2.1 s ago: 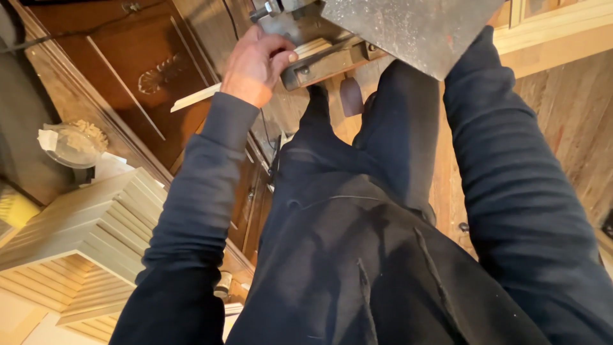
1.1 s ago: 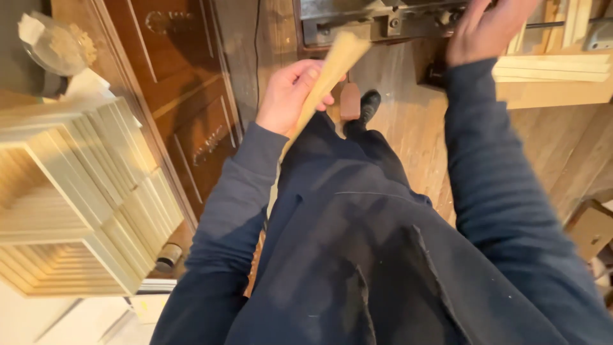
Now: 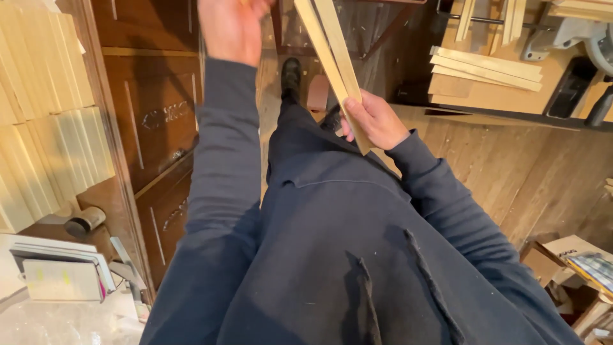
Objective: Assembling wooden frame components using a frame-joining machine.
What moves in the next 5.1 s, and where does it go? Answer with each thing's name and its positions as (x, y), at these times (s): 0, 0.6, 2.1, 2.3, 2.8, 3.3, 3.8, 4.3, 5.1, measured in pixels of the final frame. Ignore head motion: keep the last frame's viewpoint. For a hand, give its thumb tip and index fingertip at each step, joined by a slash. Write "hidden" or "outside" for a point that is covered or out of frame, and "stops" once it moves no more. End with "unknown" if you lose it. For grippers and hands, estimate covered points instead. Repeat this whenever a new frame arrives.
long pale wooden strip: (324, 62) (339, 73) (342, 100) (343, 98) (348, 86) (354, 62) (337, 23) outside (492, 62)
long mitered wooden strip: (343, 62) (350, 73) (356, 98) (357, 92) (362, 82) (371, 63) (539, 75) (482, 107) outside
short wooden block: hidden (301, 12) hidden hidden hidden (294, 30) (299, 34) hidden hidden
right hand: (349, 99)/(345, 113) (349, 97)/(342, 111) (354, 97)/(339, 109) (354, 96)/(339, 107) (359, 90)/(341, 100) (371, 98)/(368, 96) (518, 72)/(501, 71) (463, 96)/(457, 101) outside

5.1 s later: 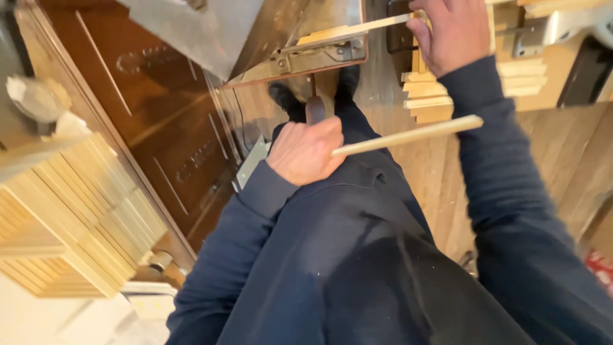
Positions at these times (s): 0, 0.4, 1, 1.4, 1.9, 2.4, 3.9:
long pale wooden strip: (402, 138) (398, 96) (384, 32) (378, 24) (369, 28) (361, 34) (352, 50)
long mitered wooden strip: (393, 21) (403, 38) (379, 54) (370, 59) (367, 58) stops
left hand: (344, 151)/(327, 151) (336, 130)/(328, 126) (335, 87)/(330, 61) (339, 76)/(338, 56) (336, 78)/(333, 70) stops
right hand: (417, 21)/(427, 11) (398, 43)/(402, 32) (380, 57)/(382, 48) (379, 59)/(379, 48) (378, 56)/(384, 50) (377, 55)/(384, 48) (361, 50)/(374, 49)

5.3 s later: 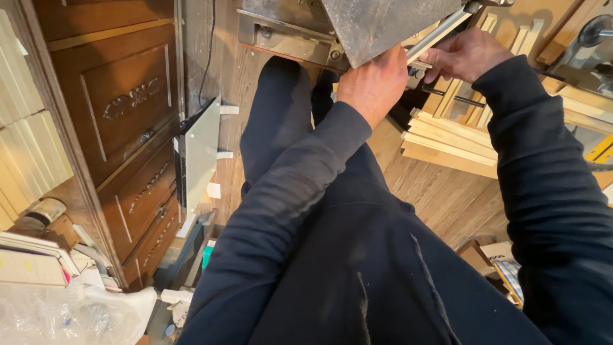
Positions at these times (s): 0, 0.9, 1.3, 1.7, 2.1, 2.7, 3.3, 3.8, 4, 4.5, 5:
long pale wooden strip: (436, 34) (437, 33) (438, 34) (451, 31) (423, 33) (435, 45) (426, 52) (420, 55) (413, 50) (395, 124) (421, 155)
long mitered wooden strip: (421, 64) (422, 64) (422, 66) (424, 66) (503, 82) (514, 97) (543, 158) (420, 216) (418, 213) (428, 196) (442, 177)
left hand: (392, 65)/(391, 56) (394, 63)/(392, 55) (392, 62)/(390, 54) (394, 61)/(393, 47) (402, 58)/(395, 41) (420, 69)/(411, 53) (409, 60)/(408, 47) (401, 56)/(403, 47) (395, 47)/(405, 34) (345, 139)/(343, 134) (359, 163)/(352, 161)
right hand: (422, 57)/(425, 65) (422, 54)/(429, 68) (422, 55)/(428, 69) (425, 57)/(435, 75) (442, 105)/(453, 103) (476, 108)/(459, 101) (596, 216)/(578, 208) (425, 216)/(410, 207) (434, 219)/(419, 208) (441, 198)/(424, 192) (463, 161)/(449, 153)

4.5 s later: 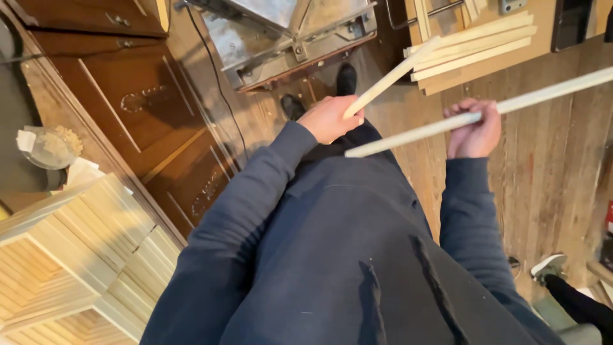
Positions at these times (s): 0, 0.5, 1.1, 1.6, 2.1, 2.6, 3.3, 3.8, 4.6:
long pale wooden strip: (391, 79) (440, 83) (503, 77) (530, 64) (495, 30) (487, 14) outside stops
long mitered wooden strip: (484, 112) (477, 86) (534, 91) (577, 71) (531, 84) (497, 62) (578, 42) (501, 58) (490, 93)
short wooden block: hidden (354, 140) (356, 98) (379, 96) (405, 93) (435, 91) (389, 77) (391, 103) (380, 122)
left hand: (360, 119)/(357, 117) (386, 129)/(380, 131) (374, 99)/(376, 96) (447, 95)/(443, 81) outside (439, 86)/(424, 93) (405, 80)/(404, 54) (407, 74)/(409, 59) (382, 66)/(384, 62)
right hand: (498, 105)/(478, 111) (485, 59)/(466, 62) (559, 62)/(537, 71) (569, 62)/(550, 55) (511, 82)/(508, 81) (488, 47)/(493, 45) outside (535, 49)/(520, 55) (533, 87)/(509, 88)

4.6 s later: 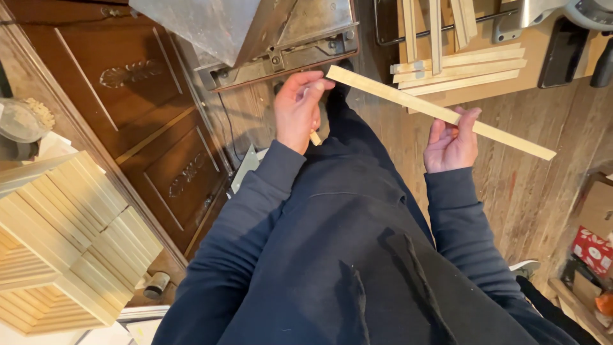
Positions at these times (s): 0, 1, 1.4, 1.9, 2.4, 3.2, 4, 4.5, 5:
long mitered wooden strip: (441, 113) (379, 145) (367, 143) (317, 121) (284, 108) (276, 103) (259, 25) (222, 20) (222, 20)
pale wooden frame strip: (410, 32) (409, 6) (372, 54) (319, 107) (288, 97) (274, 99) (253, 24) (230, 19) (230, 19)
short wooden block: (314, 137) (311, 149) (303, 149) (282, 147) (264, 143) hidden hidden (222, 118) (227, 135)
small wooden offcut: hidden hidden hidden hidden hidden hidden hidden (226, 114) (237, 126)
left hand: (316, 82)/(321, 76) (313, 102)/(312, 98) (302, 102)/(297, 91) (280, 96)/(275, 86) (251, 88)/(252, 82) (227, 116)/(228, 117) (165, 65)/(167, 57) (217, 90)/(240, 111) (229, 140)/(237, 129)
right hand: (480, 113)/(460, 110) (404, 10)/outside (388, 77)/(388, 69) (325, 113)/(326, 103) (300, 131)/(287, 91) (312, 93)/(297, 83) (340, 11)/outside (227, 114)/(223, 96) (239, 130)/(237, 126)

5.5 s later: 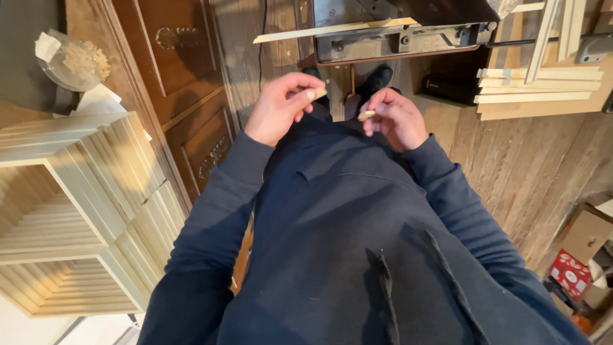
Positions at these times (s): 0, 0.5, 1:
short wooden block: (316, 93) (331, 37) hidden
small wooden offcut: (367, 115) (380, 125) (379, 127)
left hand: (314, 95)/(321, 88) (322, 36)/(324, 28) (324, 1)/outside

